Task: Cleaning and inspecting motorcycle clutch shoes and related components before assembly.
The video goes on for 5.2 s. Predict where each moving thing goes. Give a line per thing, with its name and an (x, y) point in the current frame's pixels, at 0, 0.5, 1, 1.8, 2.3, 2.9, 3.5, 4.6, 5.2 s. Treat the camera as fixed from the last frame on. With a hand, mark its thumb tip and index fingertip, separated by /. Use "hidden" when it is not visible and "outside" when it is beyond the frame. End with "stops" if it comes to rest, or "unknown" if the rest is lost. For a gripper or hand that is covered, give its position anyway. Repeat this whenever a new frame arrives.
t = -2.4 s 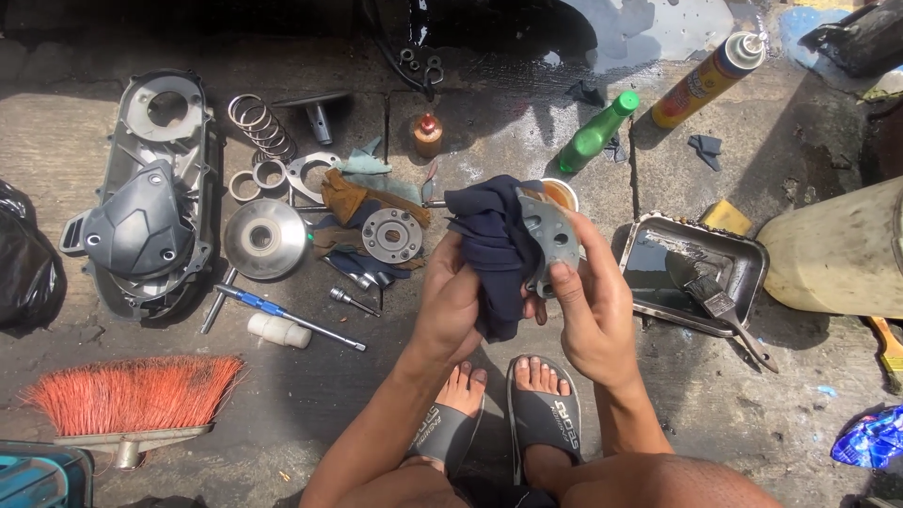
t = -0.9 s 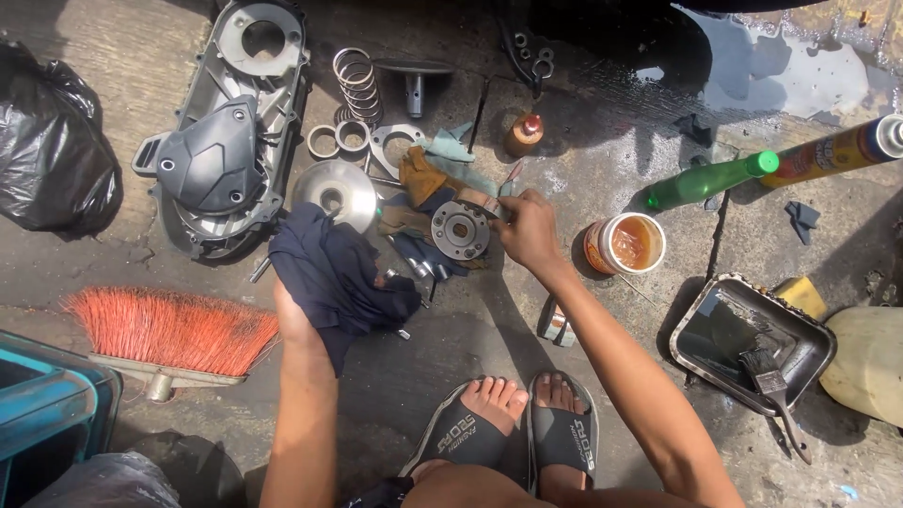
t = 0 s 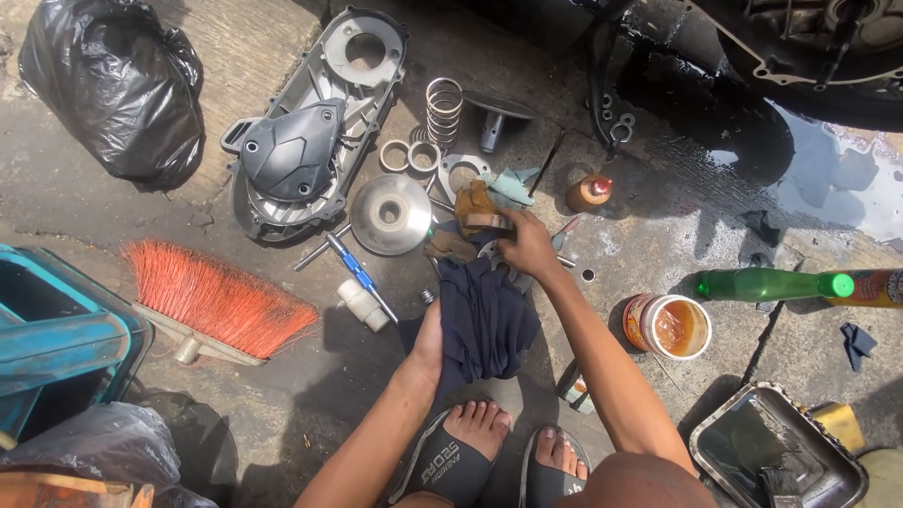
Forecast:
dark navy cloth rag: (480, 322) (505, 296) (652, 417) (631, 434) (873, 471) (624, 409) (648, 335) (654, 347) (643, 384)
curved metal clutch shoe: (487, 222) (480, 248) stops
curved metal clutch shoe: (571, 385) (571, 385) (571, 385) (564, 365) hidden outside (633, 452) (693, 468) (603, 417)
left hand: (454, 268)/(461, 250) (498, 284)/(510, 268) (559, 349)/(565, 337) (557, 372)/(543, 340) (410, 493)/(418, 316) (564, 337)/(598, 319) (592, 336)/(628, 358) (601, 357)/(648, 289) (532, 296)/(627, 300)
right hand: (497, 245)/(499, 211) (557, 304)/(538, 298) (718, 435)/(695, 417) (713, 432)/(666, 403) outside/(829, 401) (554, 452)/(559, 424) (704, 394)/(646, 355) (592, 422)/(572, 364) (638, 409)/(622, 358)

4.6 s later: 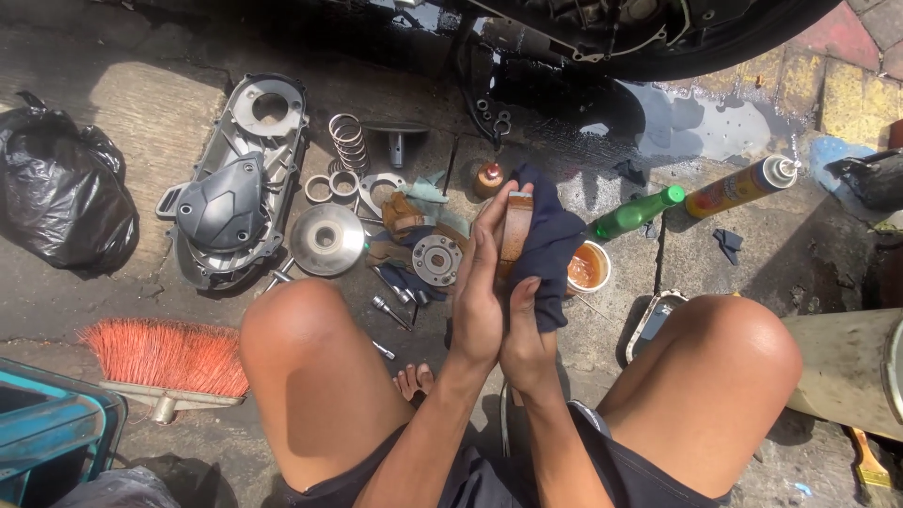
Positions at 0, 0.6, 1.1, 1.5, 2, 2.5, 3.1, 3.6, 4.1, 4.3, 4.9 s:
dark navy cloth rag: (547, 247) (541, 270) (567, 268) (542, 281) (531, 267) (501, 291) (533, 274) (573, 276) (533, 286) (556, 266) (595, 286)
curved metal clutch shoe: (515, 230) (487, 259) (491, 272) (489, 261) (481, 242) (475, 223) (504, 240) (472, 243) (499, 240) (521, 257) (532, 292)
left hand: (482, 227)/(513, 182) (439, 218)/(513, 208) (447, 222)/(526, 240) (486, 314)/(509, 269) (467, 230)/(512, 225) (445, 229)/(474, 216) (502, 247)/(507, 223) (449, 236)/(479, 238) (482, 257)/(499, 247) (495, 266)/(509, 265) (508, 283)/(529, 283)
right hand: (516, 318)/(493, 281) (542, 290)/(522, 257) (568, 298)/(526, 288) (518, 292)/(502, 262) (505, 305)/(483, 319) (550, 325)/(520, 352) (517, 319)/(499, 275) (660, 305)/(625, 254) (507, 325)/(502, 292) (536, 308)/(506, 283) (626, 306)/(593, 318)

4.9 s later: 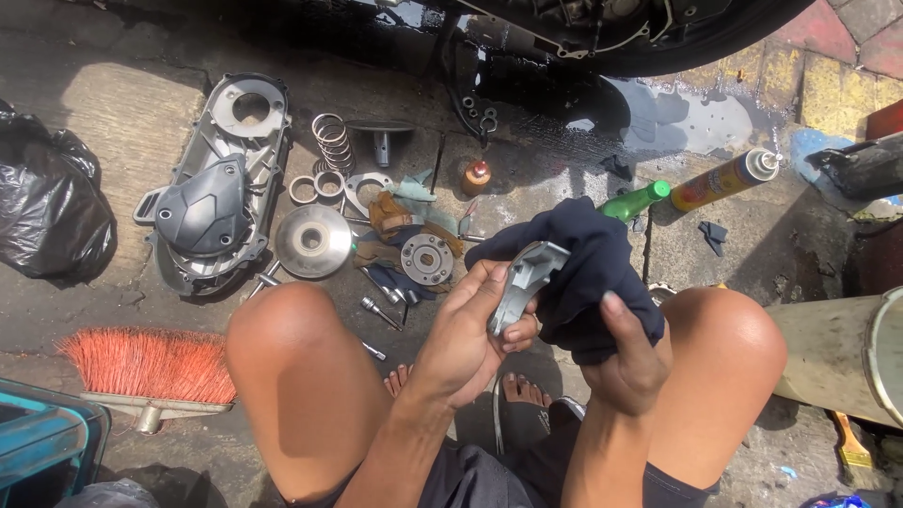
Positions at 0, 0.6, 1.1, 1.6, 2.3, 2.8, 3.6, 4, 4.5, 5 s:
dark navy cloth rag: (586, 271) (582, 268) (589, 269) (572, 269) (545, 262) (554, 280) (543, 281) (537, 293) (551, 293) (553, 306)
curved metal clutch shoe: (522, 279) (514, 274) (515, 270) (516, 247) (506, 244) (496, 273) (500, 264) (511, 255) (533, 268) (525, 274)
left hand: (498, 271)/(520, 271) (487, 266)/(508, 261) (476, 263)/(498, 260) (493, 245)/(506, 226) (505, 260)/(537, 238) (480, 242)/(498, 235) (473, 246)/(497, 238) (482, 246)/(504, 239) (506, 257)/(533, 243) (498, 254)/(527, 254)
right hand: (618, 290)/(584, 304) (557, 263)/(574, 258) (556, 253)/(575, 259) (568, 293)/(572, 267) (524, 307)/(550, 254) (560, 304)/(566, 281) (568, 266)/(567, 253) (525, 285)/(533, 274) (542, 288)/(543, 297) (538, 293)/(545, 283)

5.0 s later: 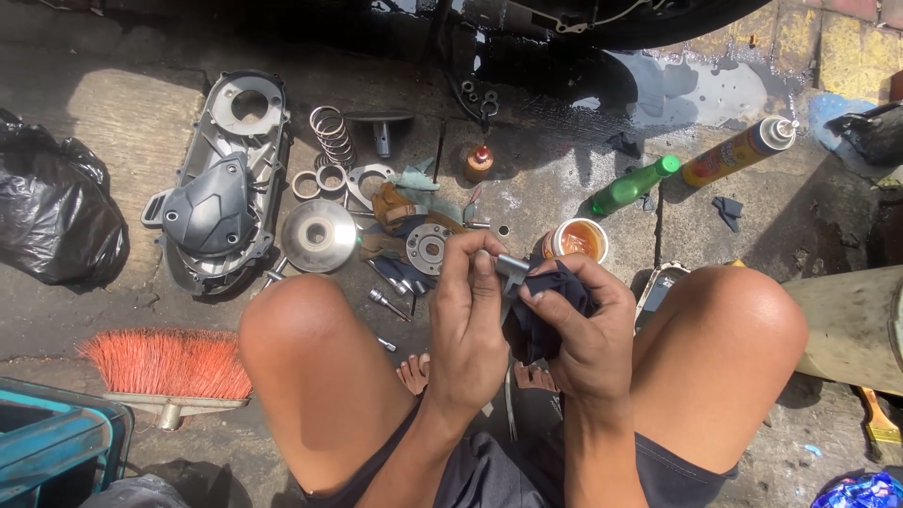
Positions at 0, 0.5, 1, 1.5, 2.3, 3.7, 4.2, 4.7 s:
dark navy cloth rag: (545, 303) (544, 312) (553, 312) (545, 326) (571, 287) (472, 274) (599, 264) (476, 283)
curved metal clutch shoe: (511, 274) (525, 277) (520, 277) (521, 280) (504, 292) (451, 252) (481, 295) (452, 262)
left hand: (480, 255)/(513, 252) (489, 264)/(523, 254) (491, 268)/(510, 257) (492, 264)/(512, 261) (480, 252)/(509, 256) (430, 229)/(490, 220) (453, 231)/(518, 229) (420, 229)/(463, 208)
right hand: (528, 290)/(536, 279) (537, 288)/(535, 286) (531, 302)/(540, 291) (551, 299)/(542, 283) (591, 256)/(588, 268) (443, 327)/(442, 292) (701, 283)/(632, 223) (457, 357)/(461, 320)

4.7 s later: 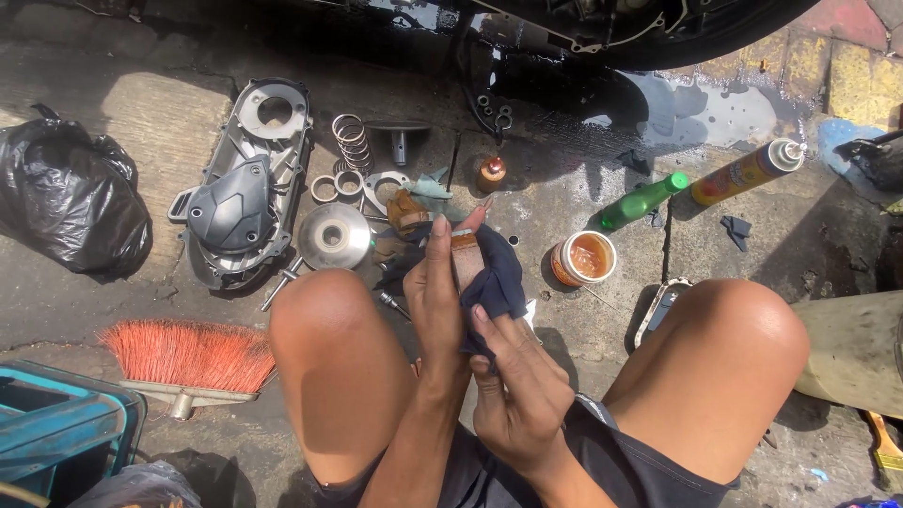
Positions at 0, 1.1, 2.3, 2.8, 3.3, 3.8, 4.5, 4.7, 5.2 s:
dark navy cloth rag: (491, 282) (497, 296) (527, 277) (497, 279) (504, 256) (488, 251) (508, 278) (497, 278) (558, 265)
curved metal clutch shoe: (467, 264) (472, 263) (549, 256) (514, 257) (529, 275) (511, 279) (523, 264) (511, 270) (605, 264)
left hand: (440, 229)/(480, 214) (441, 246)/(474, 220) (507, 263)/(539, 263) (453, 251)/(501, 235) (464, 265)/(516, 267) (458, 252)/(490, 237) (463, 256)/(519, 253) (436, 243)/(493, 212) (570, 290)/(563, 263)
right hand: (470, 352)/(475, 316) (460, 335)/(497, 263) (521, 291)/(545, 240) (510, 300)/(550, 289) (526, 304)/(556, 272) (521, 320)/(532, 289) (531, 301)/(565, 267) (529, 301)/(557, 278) (582, 285)/(564, 276)

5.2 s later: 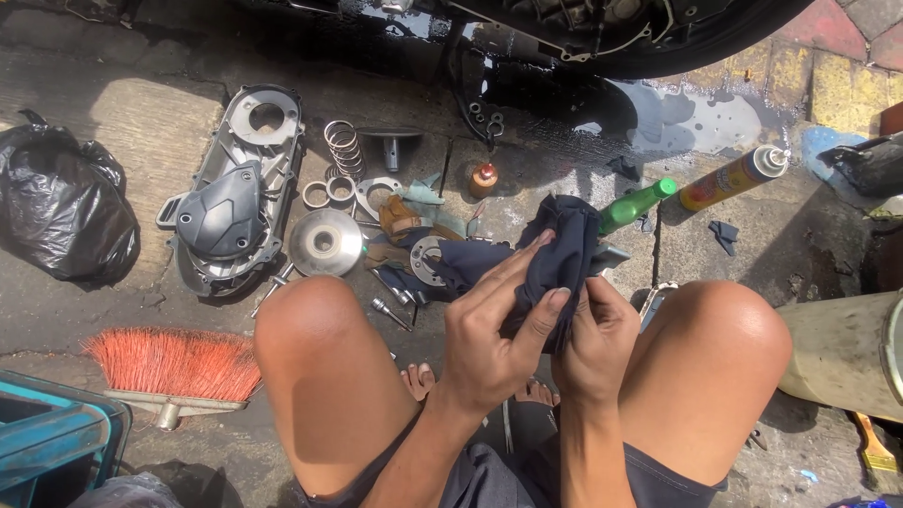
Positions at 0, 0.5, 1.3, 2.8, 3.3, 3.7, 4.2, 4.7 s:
dark navy cloth rag: (550, 265) (487, 275) (543, 276) (457, 238) (523, 249) (532, 277) (486, 251) (555, 270)
curved metal clutch shoe: (600, 264) (556, 270) (602, 268) (483, 391) (548, 301) (602, 284) (539, 293) (590, 306)
left hand: (563, 290)/(556, 264) (431, 267)/(486, 230) (542, 305)/(536, 281) (460, 244)/(445, 221) (489, 267)/(521, 268) (568, 317)/(550, 300) (416, 233)/(484, 217) (523, 280)/(534, 266)
right hand: (577, 285)/(559, 276) (546, 280)/(525, 277) (595, 310)/(578, 277) (469, 398)/(457, 310) (536, 313)/(561, 281) (587, 283)/(600, 263) (517, 312)/(539, 269) (539, 321)/(591, 266)

